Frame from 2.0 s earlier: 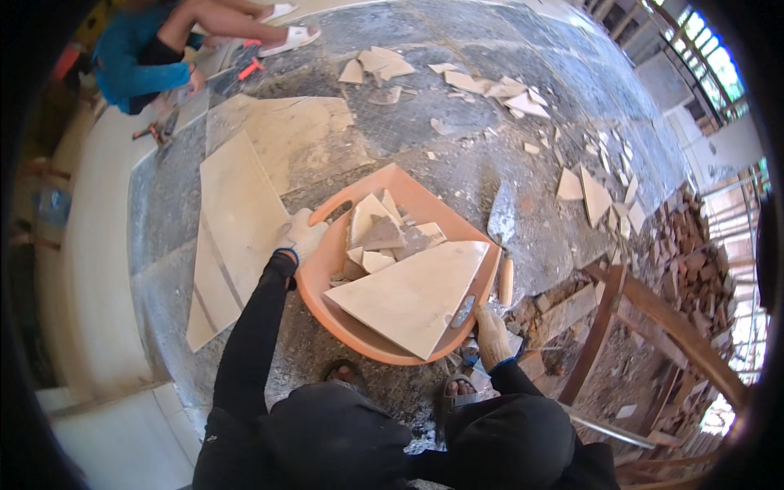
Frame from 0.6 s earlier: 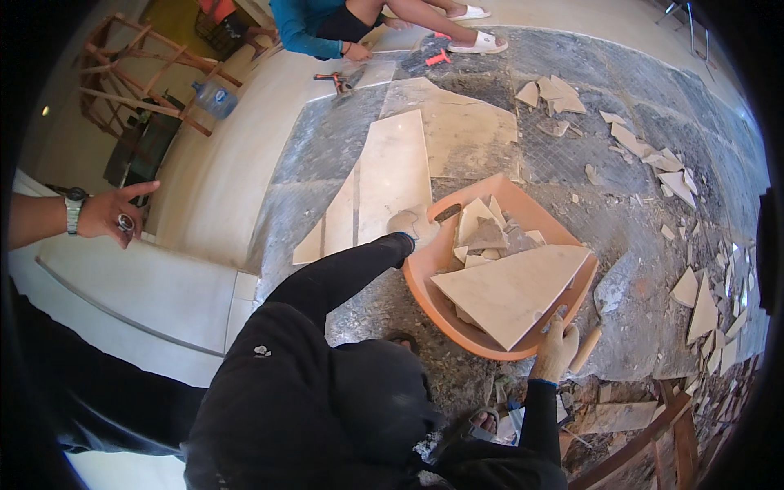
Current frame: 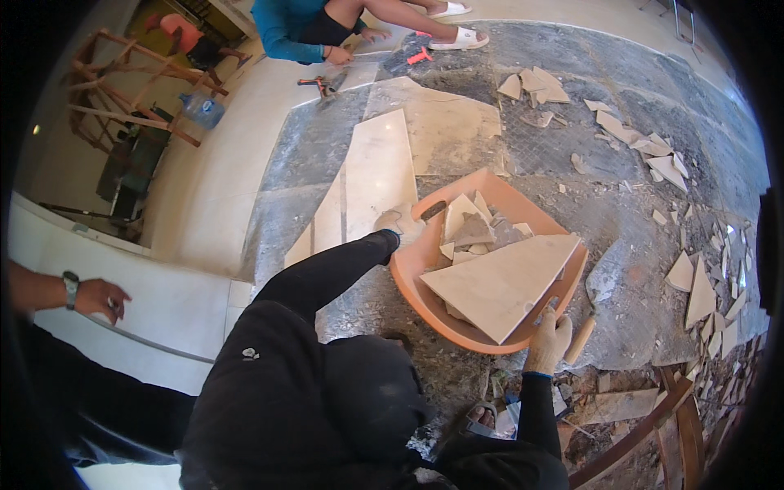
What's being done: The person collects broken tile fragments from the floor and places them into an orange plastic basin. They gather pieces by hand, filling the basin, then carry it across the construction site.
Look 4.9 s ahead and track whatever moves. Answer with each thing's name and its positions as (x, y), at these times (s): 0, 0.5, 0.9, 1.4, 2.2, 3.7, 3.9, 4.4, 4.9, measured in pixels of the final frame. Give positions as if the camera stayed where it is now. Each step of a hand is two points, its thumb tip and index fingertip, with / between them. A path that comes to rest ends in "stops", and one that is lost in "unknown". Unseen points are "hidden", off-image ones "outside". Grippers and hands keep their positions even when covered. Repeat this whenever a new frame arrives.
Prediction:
orange plastic basin: (488, 263) (487, 263) (490, 268) (494, 267) (483, 254) (492, 251) (500, 251) (488, 249) (491, 252)
trowel with wooden handle: (595, 298) (595, 298) (595, 298) (595, 298) (594, 313) (666, 323) (666, 318) (664, 307) (641, 290)
small four-sided tile fragment: (681, 273) (681, 273) (681, 273) (681, 273) (681, 273) (681, 273) (681, 273) (684, 262) (646, 230)
left hand: (420, 220)/(414, 216) (425, 222)/(420, 219) (428, 221)/(425, 219) (429, 219)/(430, 219) (421, 207)/(422, 202) (449, 177)/(439, 188) (476, 174)/(463, 178) (426, 185)/(408, 201) (427, 183)/(410, 197)
right hand: (550, 308)/(547, 314) (551, 307)/(546, 315) (552, 316)/(547, 322) (542, 327)/(545, 325) (572, 349)/(578, 358) (654, 337)/(651, 345) (656, 333)/(650, 342) (649, 317)/(643, 326) (622, 318)/(625, 322)

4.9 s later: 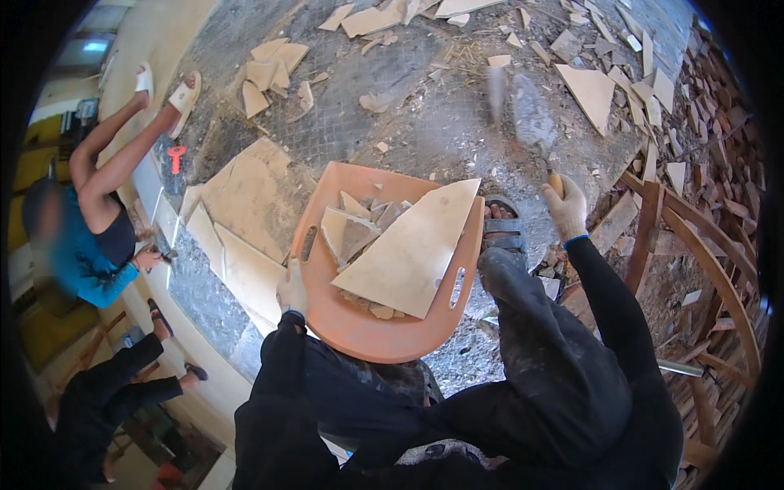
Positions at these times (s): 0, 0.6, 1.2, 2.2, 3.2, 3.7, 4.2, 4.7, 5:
trowel with wooden handle: (539, 141) (515, 125) (501, 132) (547, 149) (583, 134) (503, 176) (466, 202) (573, 126) (542, 109)
small four-sided tile fragment: (496, 88) (455, 103) (451, 103) (369, 305) stops
large triangular tile fragment: (590, 94) (590, 94) (590, 94) (590, 94) (592, 91) (460, 129) (388, 263) stops
small grey-backed white tile shard: hidden hidden hidden hidden hidden (550, 83) (550, 83) (547, 79) (521, 66)
right hand: (543, 184)/(548, 178) (538, 145)/(541, 138) (526, 152)/(527, 153) (545, 189)/(551, 186) (578, 152)/(572, 161) (518, 211)/(516, 202) (501, 245)/(504, 220) (572, 150)/(574, 150) (551, 141)/(546, 139)

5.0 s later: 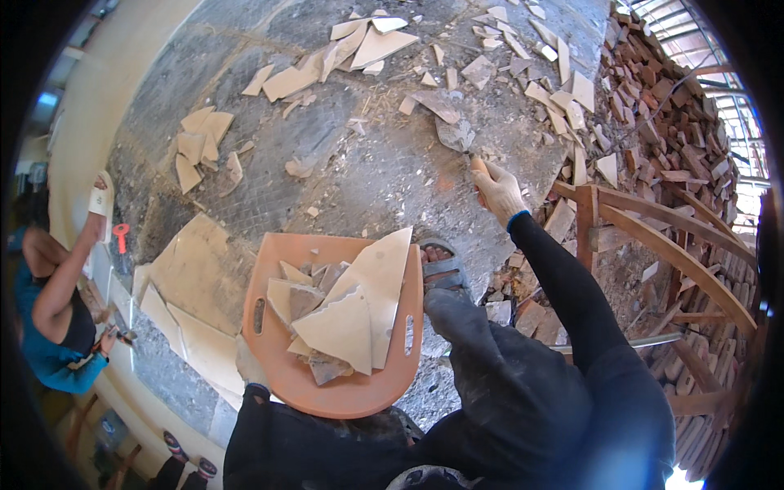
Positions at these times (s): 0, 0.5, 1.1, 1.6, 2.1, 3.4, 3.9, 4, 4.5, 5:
trowel with wooden handle: (463, 143) (390, 287) (437, 114) (385, 72) (414, 115) (416, 74) (365, 94) (358, 97) (353, 95) (315, 99)
small grey-backed white tile shard: (437, 105) (323, 270) (305, 274) stops
medium triangular tile fragment: (381, 45) (381, 45) (381, 45) (378, 42) (399, 74) (331, 329) stops
long curved tile shard: (343, 51) (343, 51) (343, 51) (343, 51) (343, 51) (343, 51) (344, 61) (343, 63) (314, 69) (292, 71)
short trapezoid tile fragment: (288, 82) (288, 82) (288, 82) (288, 82) (288, 82) (288, 82) (288, 82) (288, 82) (288, 82) (264, 96)
right hand: (475, 173)/(471, 172) (450, 303)/(432, 275) (455, 141)/(454, 149) (387, 85)/(391, 91) (423, 143)/(422, 131) (407, 97)/(419, 97) (376, 118)/(379, 112) (366, 121)/(368, 112) (359, 118)/(361, 106) (324, 117)/(326, 112)

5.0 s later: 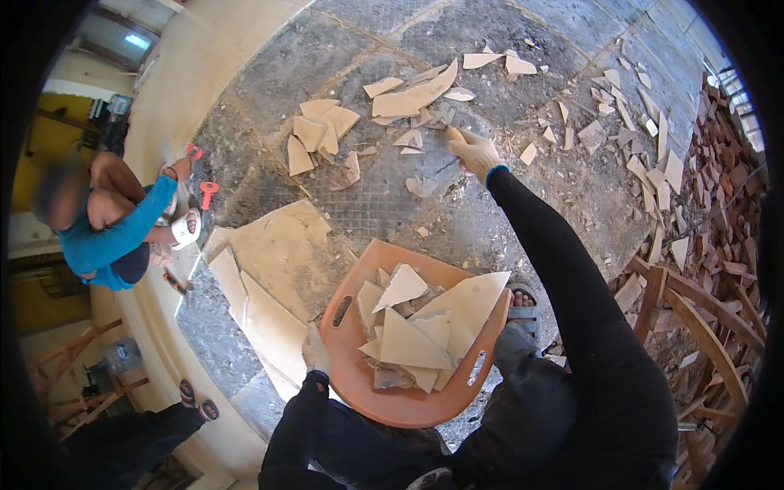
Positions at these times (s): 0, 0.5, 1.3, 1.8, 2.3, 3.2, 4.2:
trowel with wooden handle: (441, 122) (441, 135) (441, 177) (484, 174) (477, 161) stops
long curved tile shard: (426, 91) (429, 98) (395, 162) (386, 205) (386, 205) (381, 187) (417, 367)
short trapezoid tile fragment: (392, 105) (384, 111) (361, 140) (396, 174) (390, 170) (392, 181) (401, 378)
right hand: (449, 144)/(449, 138) (455, 160)/(454, 149) (471, 209)/(464, 189) (496, 213)/(507, 198) (396, 181)/(406, 143) (372, 193)/(391, 170) (452, 207)/(472, 184)

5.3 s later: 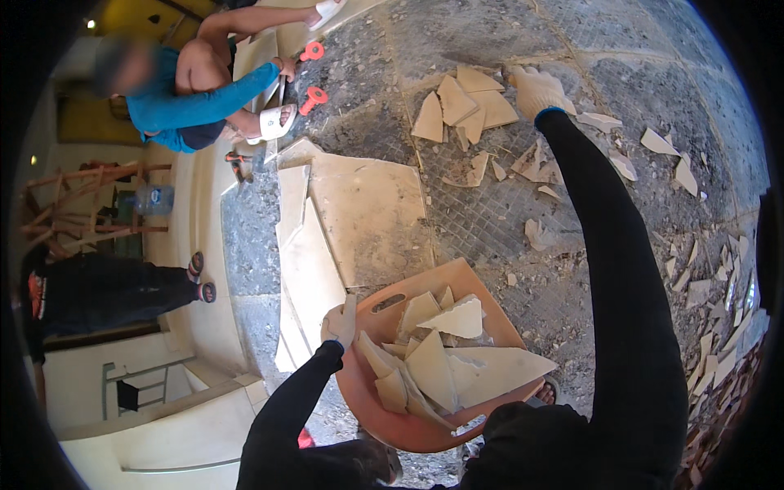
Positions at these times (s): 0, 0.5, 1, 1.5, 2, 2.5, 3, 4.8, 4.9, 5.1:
trowel with wooden handle: (496, 73) (525, 107) (443, 89) (517, 149) (455, 89) (560, 143) (575, 251) (465, 358) (473, 348) (471, 336)
oblong jagged tile fragment: (456, 100) (464, 134) (466, 209) stops
wedge-shaped tile fragment: (478, 80) (490, 115) (504, 180) stops
broad rectangular tile fragment: (492, 110) (504, 152) (526, 210) (526, 210) (526, 210) (526, 210) (529, 216) (442, 323) (447, 315) (446, 307)
left hand: (352, 295)/(350, 312) (350, 293)/(355, 312) (353, 293)/(356, 313) (346, 292)/(355, 316) (312, 295)/(328, 302) (321, 293)/(337, 302) (337, 286)/(348, 304) (361, 297)/(366, 307) (363, 300)/(368, 308) (361, 315)/(368, 318)
right hand: (523, 83)/(521, 78) (560, 120)/(552, 109) (484, 96)/(478, 89) (559, 151)/(548, 143) (496, 99)/(482, 87) (604, 163)/(583, 145) (585, 271)/(590, 262) (517, 366)/(510, 345) (524, 356)/(517, 335) (529, 343)/(517, 326)

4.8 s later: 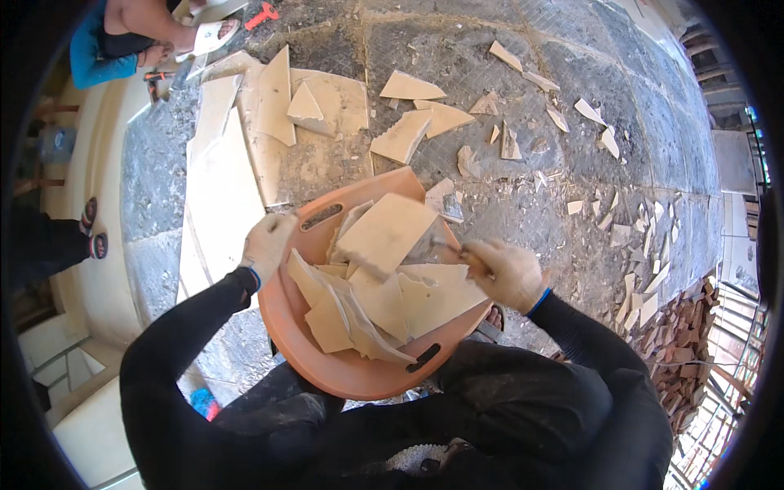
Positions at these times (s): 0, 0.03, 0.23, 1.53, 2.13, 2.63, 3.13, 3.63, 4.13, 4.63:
trowel with wooden handle: (443, 245) (450, 234) (449, 218) (513, 147) (513, 147) (513, 147) (513, 147) (513, 147) (513, 147) (504, 164)
long curved tile shard: (349, 318) (349, 320) (352, 318) (374, 338) stops
short trapezoid tile fragment: (328, 326) (328, 326) (332, 325) (343, 347) (343, 347) (343, 347) (343, 347) (343, 347) (343, 347) hidden
small pointed tile fragment: (409, 87) (409, 87) (409, 87) (409, 87) (409, 87) (409, 87) (409, 87) (413, 84) (412, 100) (354, 317)
oblong jagged tile fragment: (402, 136) (402, 136) (402, 136) (402, 136) (402, 136) (402, 136) (402, 136) (398, 144) (400, 251) hidden
wedge-shaped tile fragment: (443, 118) (443, 118) (443, 118) (443, 118) (443, 118) (443, 118) (427, 113) (409, 124) (410, 239) hidden
broad rectangular tile fragment: (387, 233) (392, 224) (392, 214) (395, 254) stops
small grey tile chip: (439, 192) (439, 192) (439, 192) (439, 192) (416, 186) (422, 185) (388, 215) hidden hidden hidden
small brownish tile chip: (452, 209) (452, 209) (453, 207) (458, 193) (447, 189) (468, 182) (371, 297) hidden hidden hidden
left hand: (285, 213)/(287, 229) (287, 215)/(289, 229) (285, 233)/(289, 241) (396, 193)/(373, 170) (404, 195)/(383, 175) (414, 195)/(399, 183) (358, 233)/(355, 221) (398, 94)/(397, 61) (407, 104)/(401, 90) (345, 288)/(351, 279)
right hand: (473, 275)/(464, 253) (479, 264)/(471, 242) (484, 249)/(473, 229) (456, 205)/(458, 170) (446, 206)/(458, 184) (466, 196)/(472, 185) (418, 138)/(445, 109) (405, 134)/(430, 116) (420, 248)/(423, 236) (497, 198)/(516, 189)

